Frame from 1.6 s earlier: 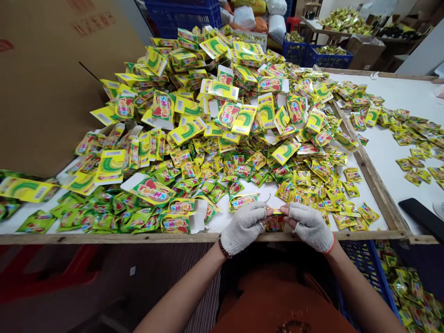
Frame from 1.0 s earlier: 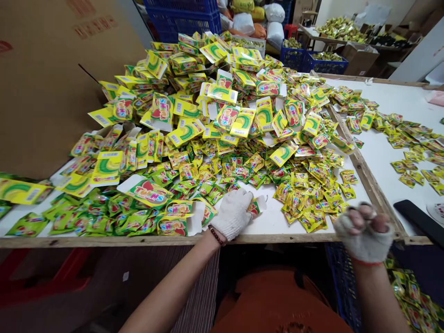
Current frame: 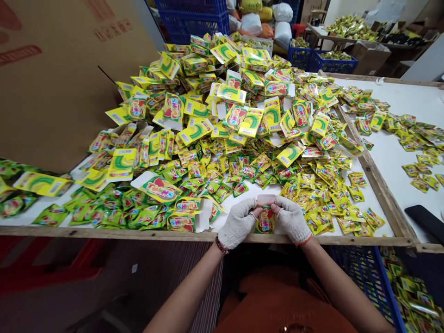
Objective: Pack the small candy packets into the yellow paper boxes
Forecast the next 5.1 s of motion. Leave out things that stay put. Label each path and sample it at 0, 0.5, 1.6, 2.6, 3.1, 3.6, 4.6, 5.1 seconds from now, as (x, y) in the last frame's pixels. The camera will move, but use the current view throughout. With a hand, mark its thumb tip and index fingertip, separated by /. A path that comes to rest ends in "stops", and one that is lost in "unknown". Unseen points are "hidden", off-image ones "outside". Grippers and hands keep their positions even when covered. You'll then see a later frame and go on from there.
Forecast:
yellow paper candy box: (182, 223) (182, 223) (187, 224) (265, 220) (263, 221) (264, 222) (261, 217) hidden
left hand: (263, 207)/(266, 206) (262, 206)/(264, 209) (175, 224)/(184, 216) (261, 212)/(262, 207) (261, 207)/(261, 210) (261, 219)/(265, 216) (257, 209)/(256, 194) (250, 207)/(255, 196)
right hand: (270, 205)/(267, 205) (270, 206)/(267, 210) (399, 209)/(356, 211) (273, 208)/(272, 209) (270, 207)/(268, 210) (273, 220)/(265, 217) (276, 225)/(269, 214) unknown

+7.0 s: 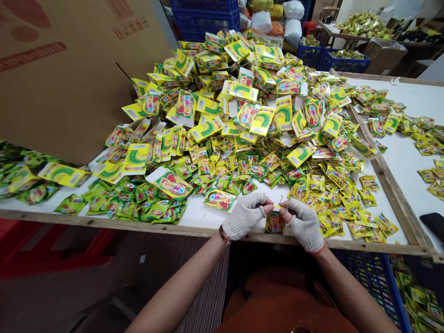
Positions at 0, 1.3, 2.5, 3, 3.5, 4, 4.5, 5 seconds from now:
yellow paper candy box: (219, 200) (226, 204) (272, 219) (271, 221) (273, 222) (270, 221) (269, 221) (283, 216)
left hand: (271, 206)/(272, 209) (225, 207)/(230, 200) (268, 206)/(267, 199) (268, 208)/(269, 212) (268, 220)/(272, 223) (267, 218)/(267, 208) (267, 218)/(265, 207) (228, 198)/(233, 192)
right hand: (280, 209)/(278, 209) (344, 233)/(336, 224) (281, 208)/(279, 203) (279, 211)/(277, 212) (283, 222)/(275, 223) (274, 214)/(267, 215) (270, 214)/(265, 218) (291, 214)/(289, 207)

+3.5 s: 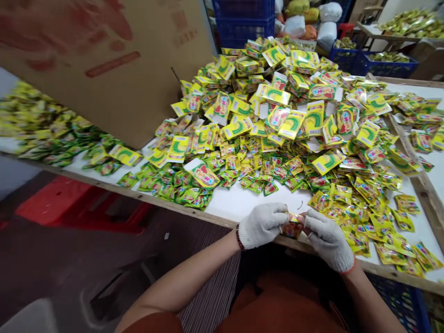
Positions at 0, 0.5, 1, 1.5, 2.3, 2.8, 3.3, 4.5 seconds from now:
yellow paper candy box: (293, 226) (291, 223) (290, 223) (302, 221) hidden hidden hidden hidden
yellow paper candy box: (204, 174) (204, 174) (204, 174) (204, 174) (287, 221) (289, 222) (293, 227) (287, 217)
left hand: (287, 223)/(291, 226) (286, 220)/(287, 211) (287, 220)/(285, 209) (250, 194)/(256, 189) (284, 214)/(275, 198) (285, 213)/(287, 211) (285, 228)/(287, 226) (290, 177)/(290, 178)
right hand: (302, 227)/(293, 227) (294, 218)/(287, 217) (290, 216)/(285, 219) (312, 221)/(309, 213) (297, 218)/(297, 212) (302, 218)/(298, 207) (306, 233)/(301, 225) (328, 197)/(325, 194)

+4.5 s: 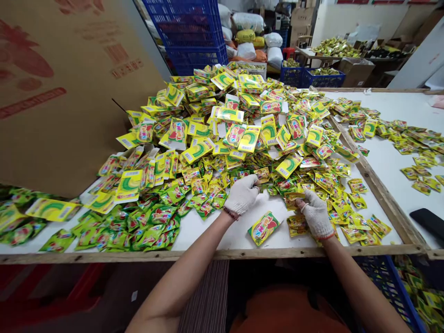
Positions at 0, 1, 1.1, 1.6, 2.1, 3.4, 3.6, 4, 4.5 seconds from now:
yellow paper candy box: (264, 228) (269, 217) (270, 222) (267, 222) (274, 226) (272, 225) (274, 224) (275, 224) (270, 230)
bunch of small candy packets: (295, 200) (286, 207) (289, 207) (290, 214) (289, 212) (284, 214) (285, 216) hidden hidden
left hand: (259, 188)/(259, 188) (281, 217)/(270, 200) (278, 229)/(267, 204) (264, 231)/(267, 211) (269, 235)/(272, 213) (272, 234)/(271, 218) (269, 232)/(270, 213) (269, 232)/(271, 210) (271, 226)/(268, 213)
right hand: (294, 198)/(292, 196) (284, 205)/(283, 207) (287, 204)/(286, 207) (287, 212)/(293, 215) (285, 210)/(285, 206) (284, 219)/(283, 215) (285, 216)/(283, 222) (279, 226)/(277, 230) (280, 219)/(276, 221)

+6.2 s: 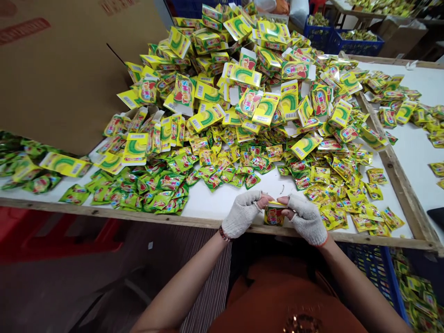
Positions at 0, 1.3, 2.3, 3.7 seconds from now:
left hand: (269, 199)/(272, 200) (216, 151)/(218, 145) (182, 141)/(153, 128) (247, 176)/(250, 173)

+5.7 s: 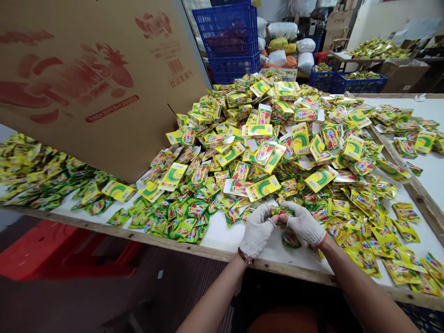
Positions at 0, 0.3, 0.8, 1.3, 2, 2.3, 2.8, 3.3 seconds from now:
yellow paper candy box: (264, 189) (269, 184) (276, 198) (270, 222) (271, 225) (269, 225) (269, 224) (262, 238)
bunch of small candy packets: (281, 214) (297, 207) (294, 204) (294, 207) (285, 215) (282, 218) hidden hidden
left hand: (278, 213)/(276, 211) (266, 195)/(267, 184) (272, 204)/(263, 195) (268, 230)/(264, 214) (271, 231)/(263, 222) (269, 231)/(261, 221) (268, 231)/(262, 220) (266, 256)/(263, 227)
right hand: (279, 214)/(276, 209) (289, 203)/(291, 198) (286, 205)/(286, 201) (288, 206)/(289, 201) (282, 217)/(279, 217) (282, 219)/(276, 217) (282, 224)/(279, 226) (285, 213)/(288, 222)

